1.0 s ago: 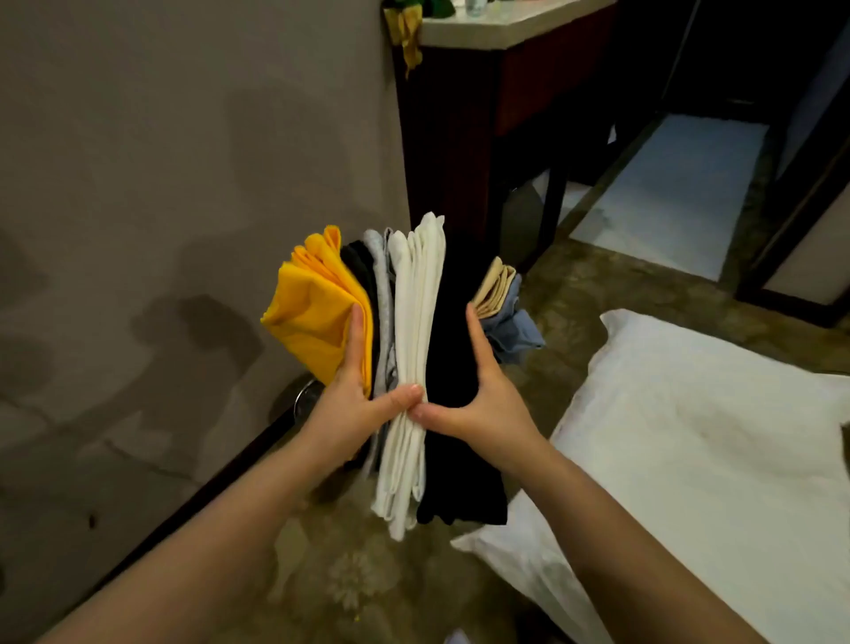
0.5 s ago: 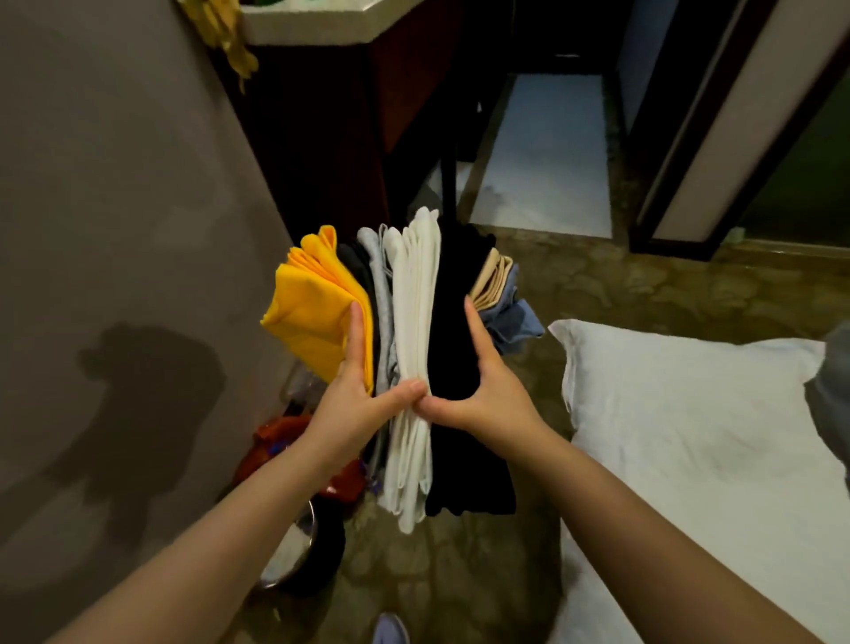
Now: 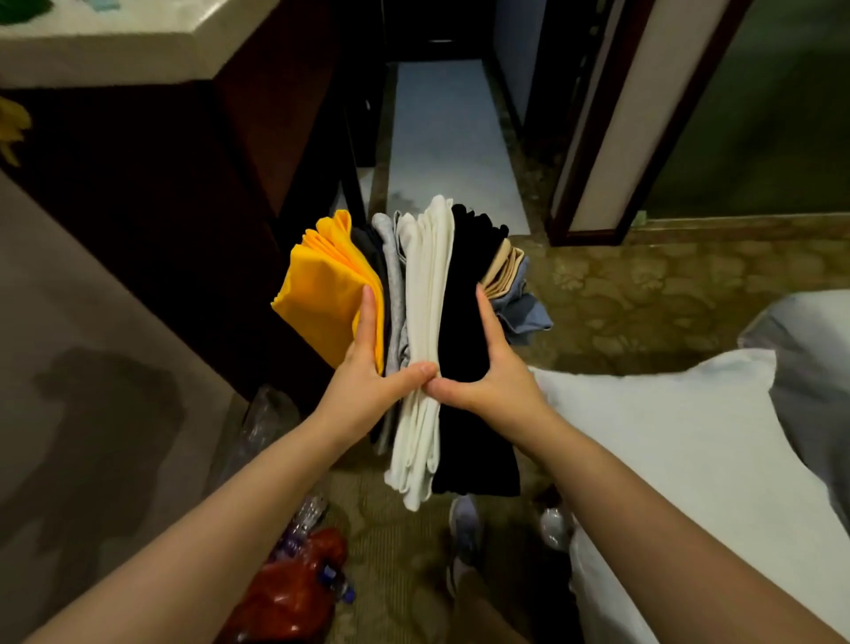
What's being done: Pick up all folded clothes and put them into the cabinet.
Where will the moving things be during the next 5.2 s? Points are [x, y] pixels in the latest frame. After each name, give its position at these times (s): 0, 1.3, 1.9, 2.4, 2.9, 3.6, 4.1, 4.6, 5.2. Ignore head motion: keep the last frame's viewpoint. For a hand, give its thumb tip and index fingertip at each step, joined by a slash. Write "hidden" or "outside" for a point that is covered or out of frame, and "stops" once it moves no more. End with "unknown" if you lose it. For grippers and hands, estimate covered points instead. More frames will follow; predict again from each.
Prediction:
stack of folded clothes: [414, 332] outside outside outside outside [323, 35] [313, 58] [319, 83] [320, 81]
left hand: [440, 357]/[363, 277] outside outside outside outside [329, 28]/[307, 26] [323, 52]/[304, 39] [327, 77]/[310, 70] [330, 75]/[313, 69]
right hand: [418, 378]/[475, 273] outside outside outside outside [330, 34]/[318, 25] [320, 65]/[313, 71] [327, 86]/[326, 94] [327, 83]/[325, 90]

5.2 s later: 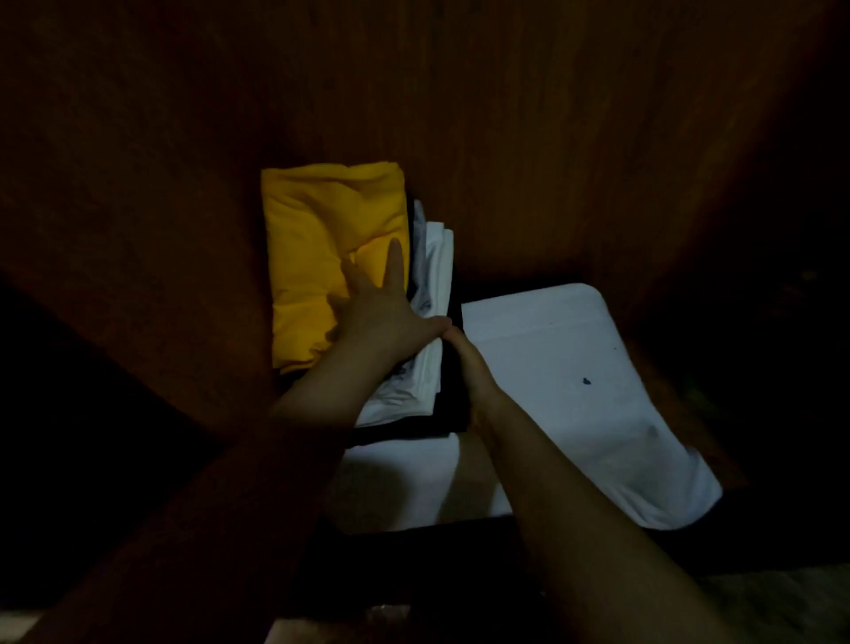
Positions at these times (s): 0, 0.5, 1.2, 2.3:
left hand: [454, 318]/[390, 238] [388, 252]/[337, 214] [431, 271]/[385, 225] [379, 235]/[365, 196]
right hand: [434, 323]/[409, 331] [462, 277]/[425, 292] [423, 284]/[446, 268] [363, 304]/[394, 238]

